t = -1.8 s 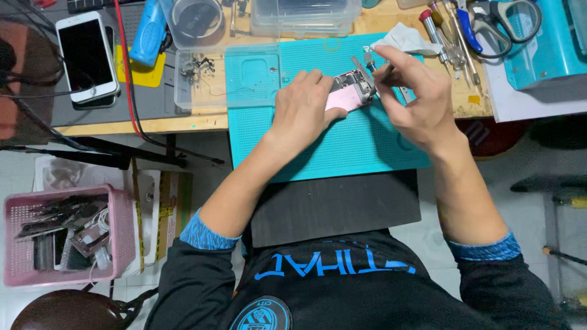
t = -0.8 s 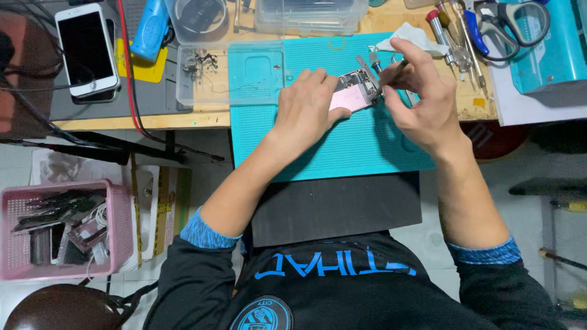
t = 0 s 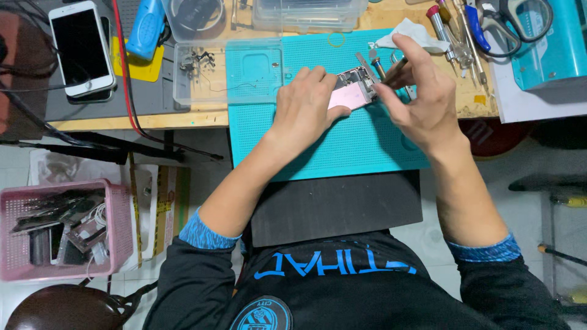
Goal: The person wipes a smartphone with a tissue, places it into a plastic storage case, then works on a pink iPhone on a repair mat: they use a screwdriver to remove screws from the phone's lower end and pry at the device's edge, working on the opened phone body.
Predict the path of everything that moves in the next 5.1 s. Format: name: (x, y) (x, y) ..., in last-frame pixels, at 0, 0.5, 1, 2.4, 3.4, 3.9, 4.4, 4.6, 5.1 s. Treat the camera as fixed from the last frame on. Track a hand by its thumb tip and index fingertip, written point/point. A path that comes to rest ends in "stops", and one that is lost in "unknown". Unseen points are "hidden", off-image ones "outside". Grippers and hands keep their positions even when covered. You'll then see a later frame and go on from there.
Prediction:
bronze precision screwdriver: (393, 72) (396, 71) (396, 69) (419, 72) (416, 73) (391, 57) (426, 40) (408, 55) (413, 58)
left hand: (346, 114)/(332, 90) (346, 114)/(332, 88) (351, 112)/(334, 79) (349, 118)/(348, 75) (351, 119)/(348, 77) (349, 93)/(344, 91) (268, 65)/(252, 55) (324, 84)/(310, 59) (366, 97)/(363, 95)
right hand: (381, 86)/(398, 38) (383, 84)/(403, 39) (383, 85)/(404, 36) (404, 84)/(413, 70) (399, 83)/(407, 74) (378, 67)/(389, 55) (411, 48)/(424, 35) (397, 63)/(404, 54) (403, 62)/(411, 56)

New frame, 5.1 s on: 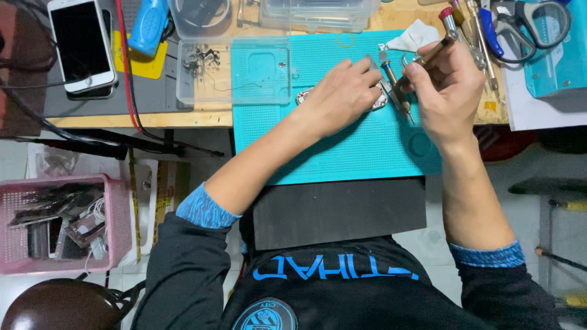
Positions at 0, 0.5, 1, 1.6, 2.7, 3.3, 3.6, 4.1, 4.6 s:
opened pink iPhone body: (345, 98) (378, 100) (345, 99) (345, 99) (358, 99) (360, 97) (356, 101) (342, 101) (346, 98)
bronze precision screwdriver: (423, 61) (427, 66) (426, 67) (406, 59) (409, 69) (408, 66) (391, 64) (371, 54) (375, 55)
small metal bracket: hidden hidden hidden (241, 22) (248, 55) stops
left hand: (373, 99)/(370, 97) (381, 99)/(370, 94) (351, 72)/(349, 66) (253, 47)/(245, 42) (367, 120)/(361, 80) (366, 119)/(361, 81) (359, 121)/(351, 88) (346, 116)/(337, 72) (358, 108)/(350, 66)
right hand: (412, 65)/(421, 59) (415, 70)/(424, 63) (416, 71)/(423, 63) (395, 66)/(401, 57) (403, 76)/(431, 38) (402, 71)/(423, 36) (378, 69)/(395, 37) (355, 68)/(365, 26) (361, 61)/(371, 24)

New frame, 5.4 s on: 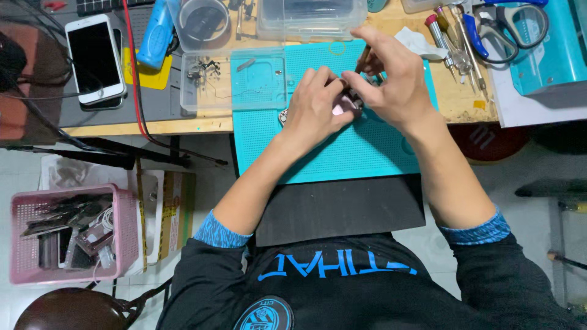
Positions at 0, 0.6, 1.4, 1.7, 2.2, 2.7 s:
left hand: (352, 113)/(344, 90) (352, 111)/(346, 86) (353, 113)/(347, 91) (354, 113)/(348, 88) (354, 113)/(346, 75) (357, 115)/(346, 72)

